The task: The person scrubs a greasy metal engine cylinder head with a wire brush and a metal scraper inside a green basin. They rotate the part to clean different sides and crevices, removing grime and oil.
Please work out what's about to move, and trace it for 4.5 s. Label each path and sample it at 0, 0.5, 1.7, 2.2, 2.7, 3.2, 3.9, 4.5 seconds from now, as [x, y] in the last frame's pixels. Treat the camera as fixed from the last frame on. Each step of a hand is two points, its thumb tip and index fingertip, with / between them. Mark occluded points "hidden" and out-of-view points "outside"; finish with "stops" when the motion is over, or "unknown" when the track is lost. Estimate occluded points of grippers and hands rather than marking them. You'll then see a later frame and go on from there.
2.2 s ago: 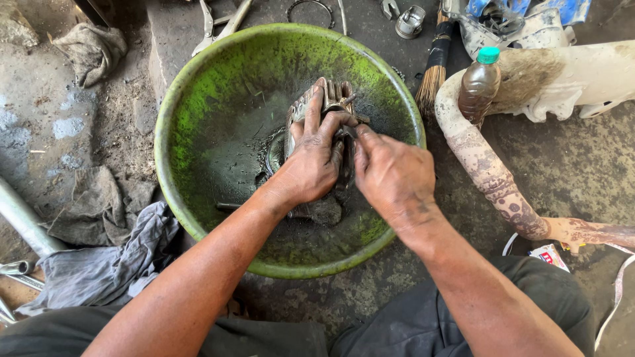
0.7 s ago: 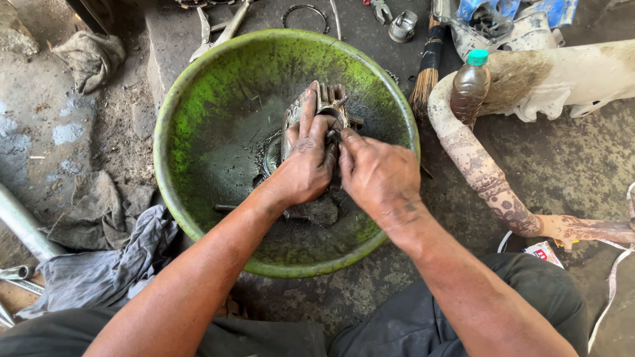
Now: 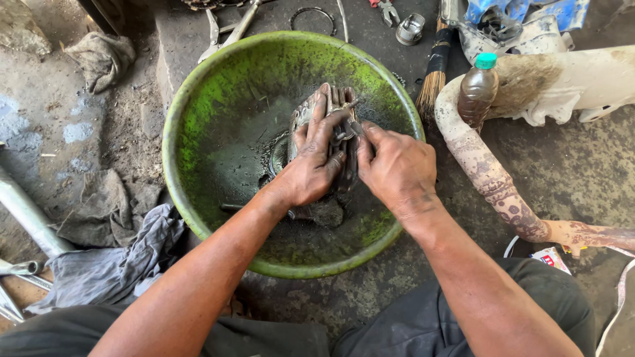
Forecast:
flat metal scraper: [354, 129] [359, 124] [345, 137] [346, 133] [367, 122] [337, 150] [358, 127] hidden
left hand: [344, 157]/[346, 112] [334, 166]/[323, 94] [331, 136]/[341, 126] [332, 140]/[347, 122] [352, 167]/[312, 90] [345, 184]/[322, 95] [322, 176]/[334, 93] [330, 177]/[315, 103]
right hand: [358, 139]/[360, 131] [363, 138]/[361, 132] [347, 143]/[350, 137] [349, 144]/[354, 146] [368, 124]/[372, 125] [358, 138]/[360, 144] [365, 137]/[380, 130] [438, 97]/[425, 65]

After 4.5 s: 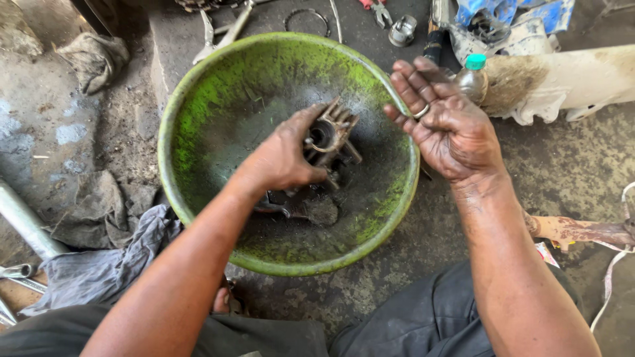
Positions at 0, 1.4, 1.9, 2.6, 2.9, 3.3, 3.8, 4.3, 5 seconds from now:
flat metal scraper: hidden [426, 80] [406, 81] [407, 90] [419, 81] [402, 94] [382, 99] [364, 115] [407, 87]
left hand: [327, 176]/[313, 104] [337, 168]/[325, 98] [335, 168]/[327, 95] [341, 172]/[324, 95] [338, 167]/[324, 90] [334, 171]/[319, 98] [329, 173]/[323, 97] [328, 176]/[320, 100] [326, 174]/[318, 98]
right hand: [431, 98]/[419, 67] [498, 54]/[436, 80] [484, 46]/[425, 64] [477, 65]/[430, 54] [523, 69]/[457, 74] [471, 63]/[417, 72] [474, 32]/[418, 63] [468, 39]/[410, 58] [472, 50]/[415, 66]

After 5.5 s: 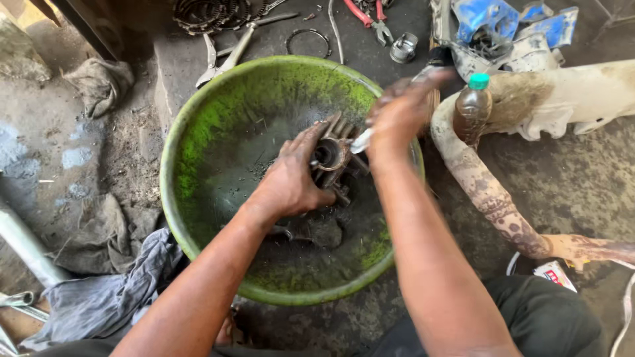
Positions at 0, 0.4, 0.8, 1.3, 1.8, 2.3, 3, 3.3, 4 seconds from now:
finned metal cylinder head: [329, 162] [330, 160] [330, 162] [326, 165] [328, 166] [328, 167] [329, 166] [325, 167] [314, 201]
flat metal scraper: [389, 115] [400, 100] [390, 94] [393, 106] [394, 118] [415, 115] [424, 109] [395, 111] [410, 141]
left hand: [331, 198]/[317, 124] [330, 197]/[322, 117] [331, 200]/[322, 119] [322, 199]/[320, 125] [322, 199]/[324, 124] [323, 201]/[330, 126] [322, 200]/[328, 121] [320, 201]/[322, 124] [283, 204]/[341, 170]
right hand: [460, 74]/[411, 93] [459, 61]/[409, 82] [445, 57]/[399, 78] [497, 61]/[446, 96] [454, 80]/[408, 104] [471, 83]/[424, 103] [465, 82]/[420, 102] [457, 84]/[410, 99] [429, 90]/[407, 112]

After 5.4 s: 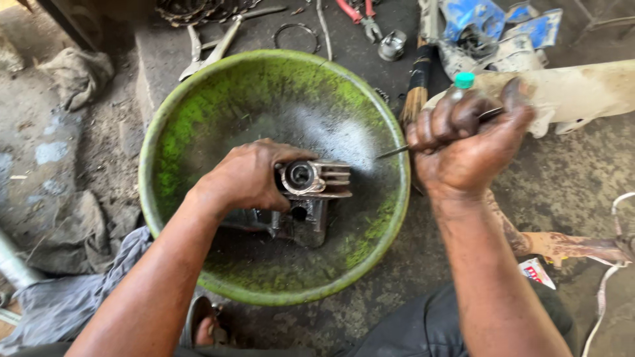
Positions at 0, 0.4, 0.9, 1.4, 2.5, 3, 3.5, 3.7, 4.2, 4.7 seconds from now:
finned metal cylinder head: [303, 192] [305, 190] [309, 190] [307, 191] [307, 188] [308, 187] [310, 187] [305, 190] [307, 178] [308, 177]
flat metal scraper: [442, 134] [437, 126] [448, 138] [396, 161] [373, 178] [420, 157] [385, 170] [374, 177] [380, 163] [424, 145]
left hand: [285, 208]/[311, 156] [286, 207]/[313, 155] [291, 206]/[319, 154] [288, 208]/[318, 153] [285, 208]/[318, 153] [289, 204]/[316, 151] [295, 203]/[317, 152] [284, 206]/[311, 153] [297, 197]/[308, 142] [295, 194]/[309, 143]
right hand: [516, 101]/[459, 141] [495, 75]/[454, 131] [528, 98]/[468, 131] [464, 110]/[421, 142] [431, 116]/[396, 154] [500, 110]/[447, 147] [458, 124]/[415, 141] [441, 129]/[399, 149] [442, 118]/[400, 148] [482, 125]/[428, 155]

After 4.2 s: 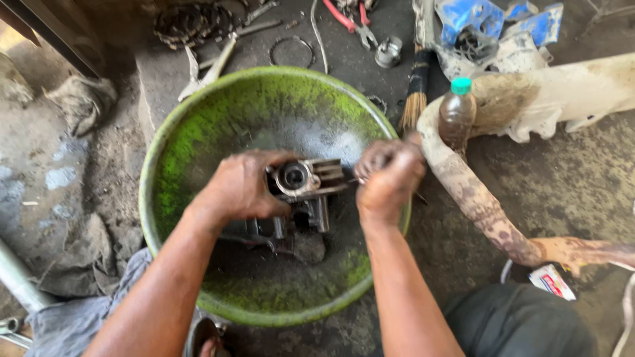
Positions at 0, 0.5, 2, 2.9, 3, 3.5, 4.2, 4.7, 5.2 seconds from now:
flat metal scraper: [367, 175] [411, 155] [393, 162] [379, 167] [398, 164] [361, 161] [386, 124] [368, 207] [364, 205]
right hand: [428, 126]/[388, 158] [469, 133]/[416, 164] [482, 118]/[434, 153] [447, 132]/[396, 167] [438, 136]/[390, 163] [405, 122]/[369, 155] [364, 136]/[349, 128] [345, 196]/[339, 181] [344, 195]/[339, 180]

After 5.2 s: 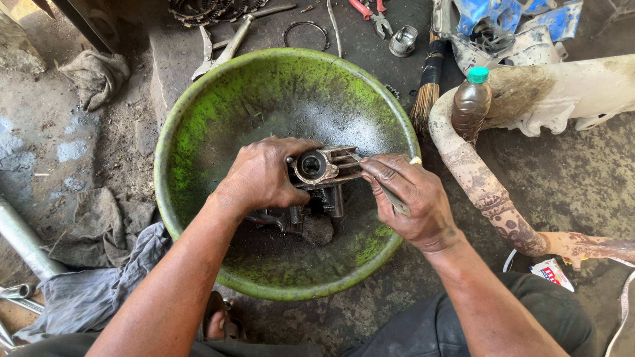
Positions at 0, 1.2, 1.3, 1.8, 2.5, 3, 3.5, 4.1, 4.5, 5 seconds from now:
flat metal scraper: [385, 189] [371, 163] [372, 163] [377, 166] [361, 156] [354, 168] [364, 159] [356, 147] [365, 148] [379, 137]
right hand: [365, 179]/[363, 164] [356, 164]/[354, 150] [360, 166]/[354, 151] [364, 163]/[355, 154] [353, 147]/[345, 143] [356, 165]/[339, 155] [357, 160]/[341, 150] [357, 155]/[340, 150] [368, 151]/[348, 144] [363, 148]/[348, 145]

